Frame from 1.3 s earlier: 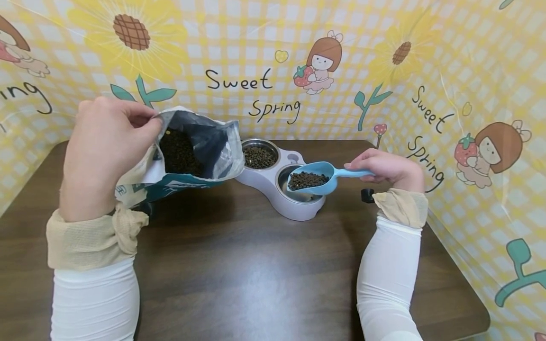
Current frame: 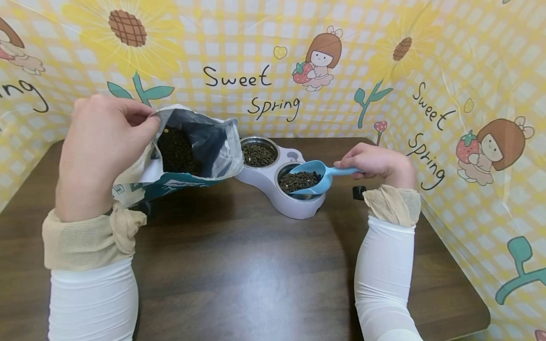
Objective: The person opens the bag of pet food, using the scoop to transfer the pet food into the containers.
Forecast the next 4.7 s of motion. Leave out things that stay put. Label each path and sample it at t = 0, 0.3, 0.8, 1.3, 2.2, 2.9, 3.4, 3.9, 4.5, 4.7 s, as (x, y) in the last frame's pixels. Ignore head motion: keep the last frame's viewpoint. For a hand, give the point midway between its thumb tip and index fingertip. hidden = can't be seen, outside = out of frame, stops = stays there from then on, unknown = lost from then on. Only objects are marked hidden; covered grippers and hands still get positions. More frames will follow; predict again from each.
light blue plastic scoop: (316, 178) (319, 177) (327, 174) (332, 173) (333, 173) (339, 167) (342, 162) (322, 139) (253, 144) (242, 148)
right hand: (331, 172) (334, 172) (339, 172) (343, 171) (343, 172) (351, 170) (356, 166) (351, 152) (289, 155) (269, 159)

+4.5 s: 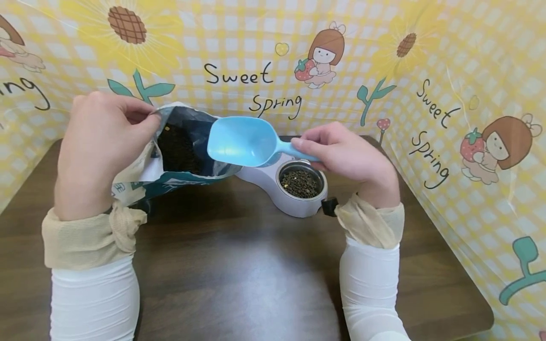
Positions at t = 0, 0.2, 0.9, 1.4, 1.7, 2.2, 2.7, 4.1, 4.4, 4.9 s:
light blue plastic scoop: (254, 143) (243, 147) (196, 146) (192, 149) (186, 158) (185, 165) (179, 162) (205, 146) (207, 146) (225, 144)
right hand: (291, 154) (271, 158) (204, 155) (197, 156) (196, 166) (196, 171) (197, 165) (234, 147) (241, 145) (262, 145)

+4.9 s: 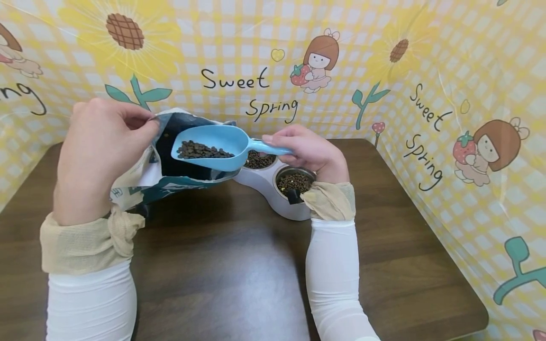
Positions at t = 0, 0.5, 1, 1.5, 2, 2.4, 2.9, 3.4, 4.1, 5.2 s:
light blue plastic scoop: (222, 148) (259, 145) (294, 149) (315, 151) (321, 163) (319, 170) (313, 173) (311, 172) (314, 169) (323, 162)
right hand: (258, 149) (292, 148) (319, 151) (337, 155) (343, 165) (339, 171) (331, 173) (327, 171) (330, 171) (344, 168)

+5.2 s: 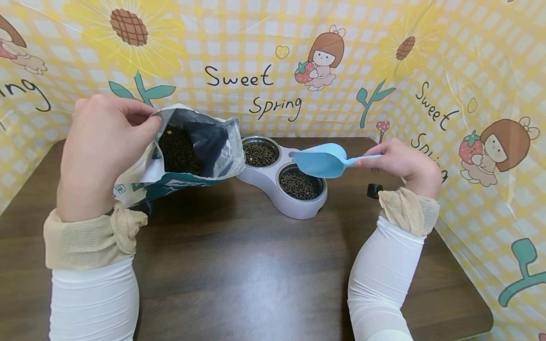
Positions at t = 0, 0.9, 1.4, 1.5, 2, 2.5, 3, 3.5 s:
light blue plastic scoop: (328, 161) (321, 143) (317, 150) stops
right hand: (349, 168) (331, 155) (325, 162) (325, 163) (326, 164) (326, 164) (328, 153) (312, 126)

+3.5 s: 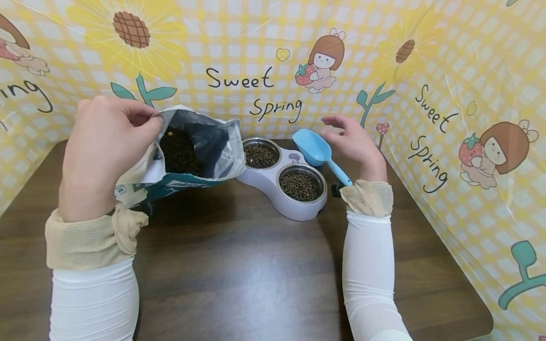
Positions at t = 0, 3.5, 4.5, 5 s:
teal and white pet food bag: (182, 160) (144, 145) (144, 145) (150, 153)
left hand: (152, 118) (47, 77) (102, 88) (100, 88)
right hand: (312, 128) (168, 97) (174, 89) (117, 95)

